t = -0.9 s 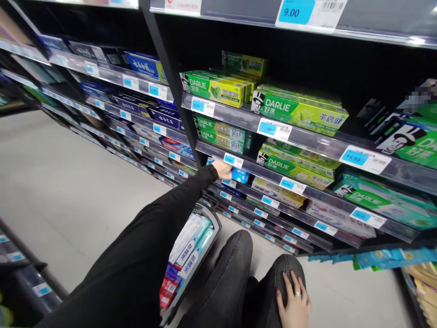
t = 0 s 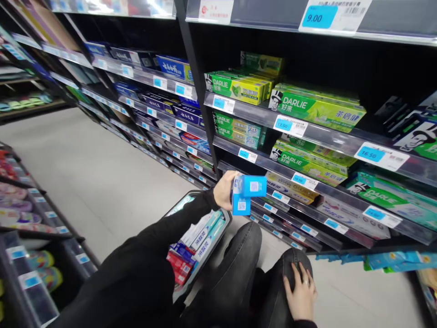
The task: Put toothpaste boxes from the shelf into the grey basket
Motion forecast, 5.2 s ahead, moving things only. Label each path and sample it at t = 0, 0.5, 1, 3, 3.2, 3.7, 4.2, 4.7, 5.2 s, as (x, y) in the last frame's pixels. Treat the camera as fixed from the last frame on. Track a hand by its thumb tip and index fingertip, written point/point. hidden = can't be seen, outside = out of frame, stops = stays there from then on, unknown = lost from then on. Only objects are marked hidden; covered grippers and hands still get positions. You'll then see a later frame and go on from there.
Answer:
blue and white toothpaste box: (240, 201) (225, 316) outside outside (286, 322) (278, 292) outside outside (269, 285)
blue and white toothpaste box: (251, 186) (246, 255) outside outside outside outside outside stops
left hand: (241, 202)/(240, 180) (199, 269)/(221, 221) outside/(281, 321) unknown
right hand: (286, 273)/(291, 262) outside/(307, 278) unknown

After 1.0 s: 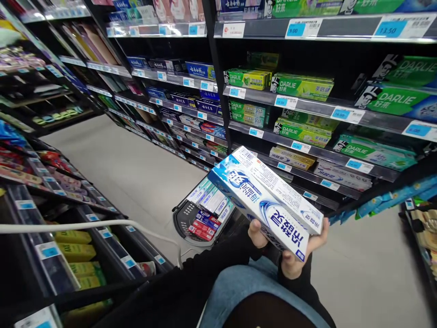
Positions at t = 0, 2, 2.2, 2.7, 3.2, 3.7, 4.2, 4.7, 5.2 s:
blue and white toothpaste box: (259, 208) (283, 205) (282, 209) (277, 196) (290, 198) (293, 198) (272, 195) (269, 187) (238, 190)
blue and white toothpaste box: (280, 188) (295, 228) (299, 230) (313, 248) (306, 252) stops
right hand: (290, 252)/(329, 220) (323, 212)/(314, 200) (327, 214)/(315, 205) (332, 223)/(315, 217) (323, 228)/(307, 223) (322, 228)/(307, 223) (322, 228)/(307, 219) (321, 228)/(306, 219) (321, 228)/(304, 222)

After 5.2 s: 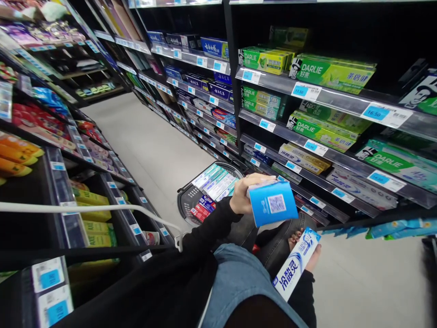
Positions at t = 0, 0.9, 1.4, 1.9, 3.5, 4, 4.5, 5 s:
blue and white toothpaste box: (237, 185) (212, 181) stops
blue and white toothpaste box: (297, 264) (298, 246) (298, 237) (297, 242) (309, 227) (319, 235) (305, 226) (307, 245)

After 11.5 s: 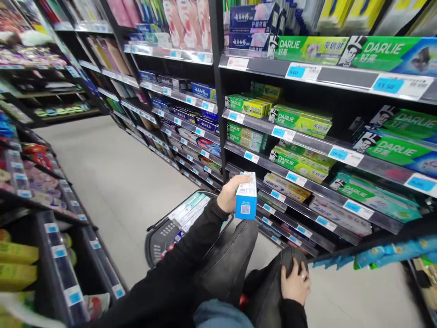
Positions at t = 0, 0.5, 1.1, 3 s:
blue and white toothpaste box: (246, 195) (246, 214) (248, 257) (286, 274)
right hand: (286, 264)/(295, 259) (289, 269)/(298, 262) (290, 270)/(297, 261) (331, 278)/(324, 267)

